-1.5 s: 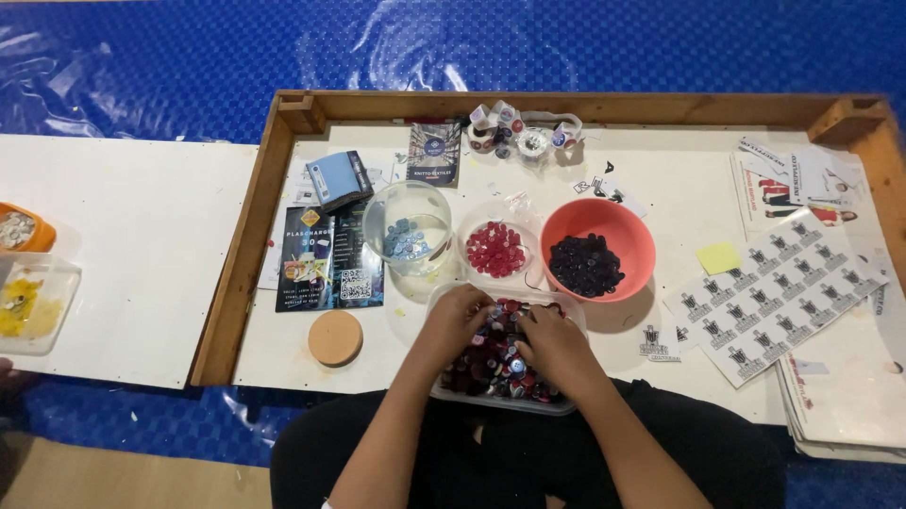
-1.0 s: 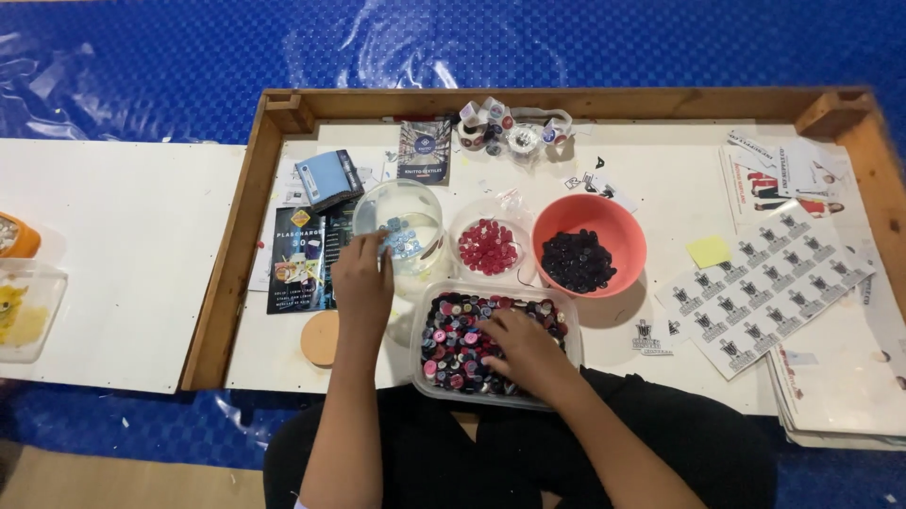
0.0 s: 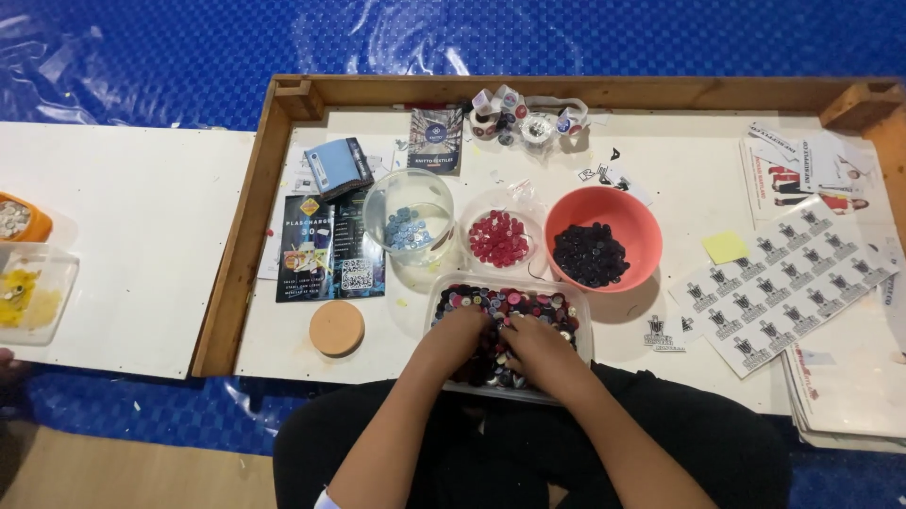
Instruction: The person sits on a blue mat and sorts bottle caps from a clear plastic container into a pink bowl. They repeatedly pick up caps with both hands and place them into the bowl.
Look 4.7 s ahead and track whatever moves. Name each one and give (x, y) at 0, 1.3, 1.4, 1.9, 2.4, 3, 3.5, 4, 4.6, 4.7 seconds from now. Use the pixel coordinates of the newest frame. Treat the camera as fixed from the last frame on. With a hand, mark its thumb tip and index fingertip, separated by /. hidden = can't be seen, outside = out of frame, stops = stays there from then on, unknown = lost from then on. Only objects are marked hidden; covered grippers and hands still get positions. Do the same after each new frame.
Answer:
left hand: (473, 340)/(485, 329) (471, 305)/(483, 298) (469, 302)/(478, 293) (469, 327)/(478, 316) (471, 330)/(477, 319) (469, 327)/(474, 306) (463, 322)/(471, 311) (493, 325)/(494, 311) (505, 321)/(508, 312) (509, 320)/(513, 311)
right hand: (512, 367)/(504, 337) (511, 322)/(505, 309) (502, 332)/(497, 317) (508, 337)/(508, 330) (521, 322)/(512, 312) (520, 328)/(518, 307) (516, 327)/(512, 320) (565, 295)/(566, 287) (537, 319)/(533, 303) (525, 324)/(521, 305)

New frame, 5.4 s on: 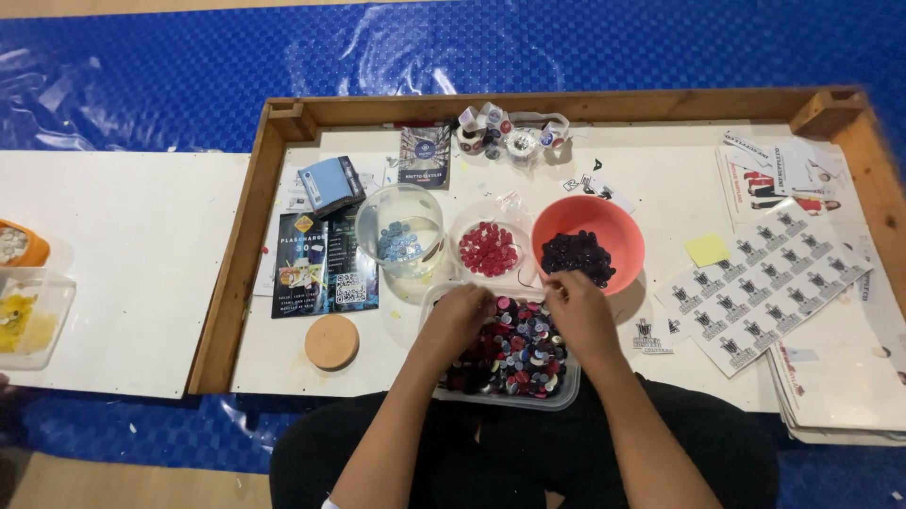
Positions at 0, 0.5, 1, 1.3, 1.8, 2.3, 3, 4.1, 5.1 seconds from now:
left hand: (485, 309)/(491, 302) (479, 343)/(483, 320) (466, 330)/(472, 309) (482, 361)/(484, 342) (490, 371)/(486, 344) (483, 351)/(485, 334) (490, 359)/(490, 342) (479, 308)/(482, 298) (472, 324)/(475, 316)
right hand: (549, 295)/(544, 287) (501, 337)/(498, 316) (523, 335)/(523, 323) (499, 369)/(498, 344) (562, 292)/(557, 286) (513, 351)/(509, 331) (580, 270)/(582, 259) (512, 339)/(508, 335) (503, 350)/(504, 344)

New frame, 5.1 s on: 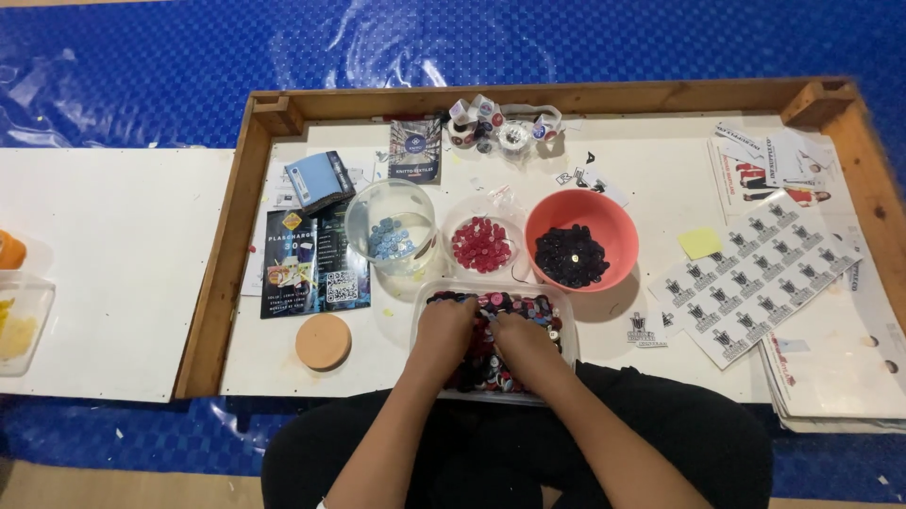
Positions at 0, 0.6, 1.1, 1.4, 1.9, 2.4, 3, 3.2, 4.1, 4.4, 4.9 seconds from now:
left hand: (466, 322)/(469, 314) (472, 274)/(476, 265) (496, 276)/(496, 268) (549, 266)/(556, 233) (485, 340)/(472, 331) (484, 327)/(486, 321) (492, 385)/(478, 328) (472, 346)/(479, 335) (464, 341)/(471, 330) (471, 342)/(478, 334) (490, 347)/(495, 338)
right hand: (498, 347)/(499, 341) (497, 337)/(503, 333) (495, 325)/(504, 323) (492, 327)/(500, 318) (508, 285)/(508, 273) (523, 282)/(509, 274) (505, 350)/(511, 347) (498, 349)/(493, 338) (487, 350)/(490, 343) (501, 327)/(496, 325) (517, 271)/(504, 252)

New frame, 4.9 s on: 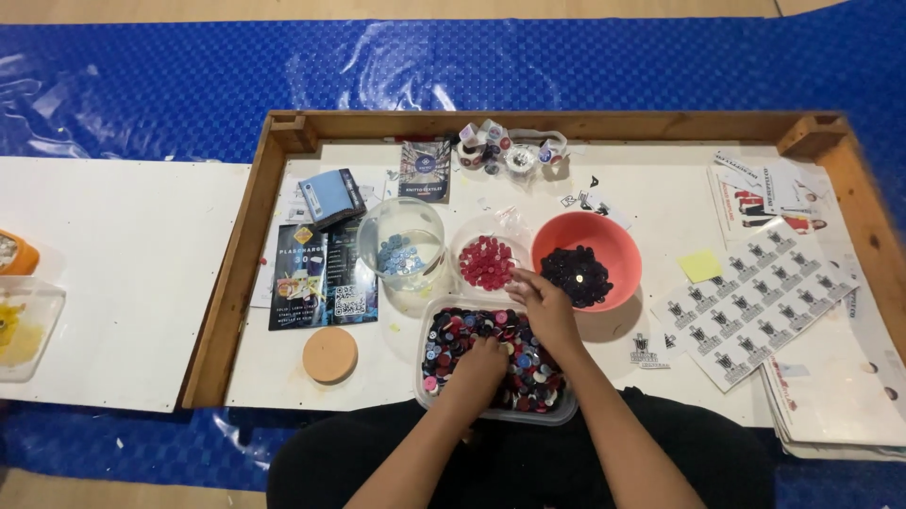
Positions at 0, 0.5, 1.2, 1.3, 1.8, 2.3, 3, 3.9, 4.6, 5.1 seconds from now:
small handful of red buttons: hidden hidden hidden hidden hidden hidden hidden (488, 356) (496, 330) (499, 269)
left hand: (494, 364)/(499, 355) (474, 357)/(483, 350) (481, 329)/(481, 312) (481, 328)/(480, 310) (473, 352)/(479, 320) (473, 392)/(482, 351) (455, 365)/(458, 339) (461, 379)/(463, 344) (466, 381)/(465, 341) (478, 391)/(478, 352)
right hand: (523, 289)/(511, 270) (511, 312)/(503, 298) (489, 329)/(487, 315) (490, 324)/(487, 316) (493, 313)/(493, 304) (520, 283)/(508, 272) (489, 376)/(494, 365) (487, 358)/(483, 352) (499, 319)/(488, 318) (514, 259)/(501, 255)

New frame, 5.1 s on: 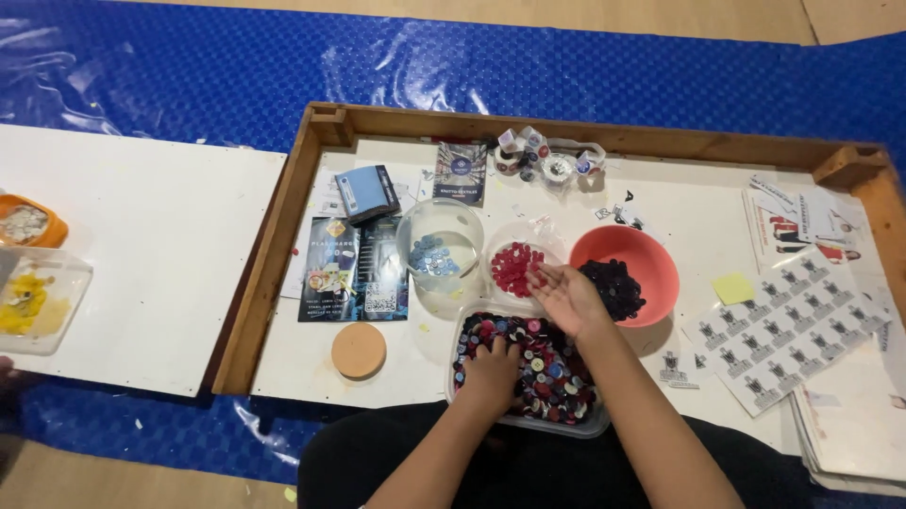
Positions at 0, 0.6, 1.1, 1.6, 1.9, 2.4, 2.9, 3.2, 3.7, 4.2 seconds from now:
left hand: (509, 399)/(511, 360) (520, 388)/(527, 367) (496, 379)/(500, 358) (482, 384)/(489, 370) (493, 395)/(498, 390) (488, 400)/(488, 389) (490, 372)/(491, 372) (485, 366)/(479, 368) (488, 363)/(482, 366) (476, 360)/(488, 344)
right hand: (553, 269)/(538, 263) (573, 280)/(562, 263) (535, 404)/(521, 396) (531, 395)/(527, 381) (529, 416)/(522, 381) (551, 421)/(541, 376) (546, 388)/(538, 361) (506, 405)/(500, 389) (536, 376)/(539, 370) (512, 358)/(516, 352)

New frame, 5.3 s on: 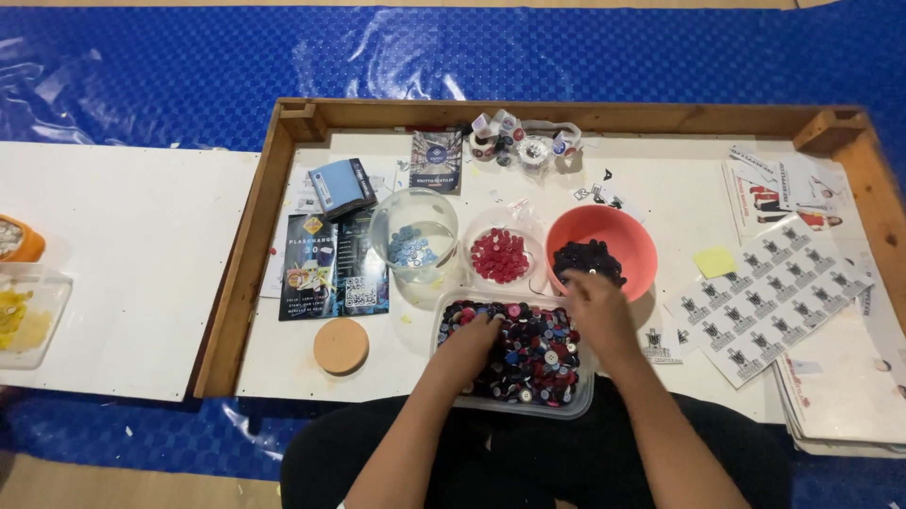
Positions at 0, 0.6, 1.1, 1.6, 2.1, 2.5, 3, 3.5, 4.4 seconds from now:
shiny dark button: (592, 271) (592, 271) (590, 260) (588, 250) (546, 262) hidden hidden hidden hidden
left hand: (481, 343)/(495, 327) (467, 337)/(478, 323) (473, 343)/(478, 327) (478, 342)/(477, 324) (471, 337)/(479, 321) (452, 349)/(461, 341) (467, 344)/(467, 348) (467, 341)/(471, 342) (491, 336)/(494, 332)
right hand: (568, 293)/(559, 280) (504, 340)/(502, 330) (581, 278)/(581, 269) (589, 254)/(586, 251) (547, 267)/(541, 260) (484, 364)/(481, 351) (512, 351)/(519, 341) (512, 354)/(505, 345) (537, 354)/(530, 340)

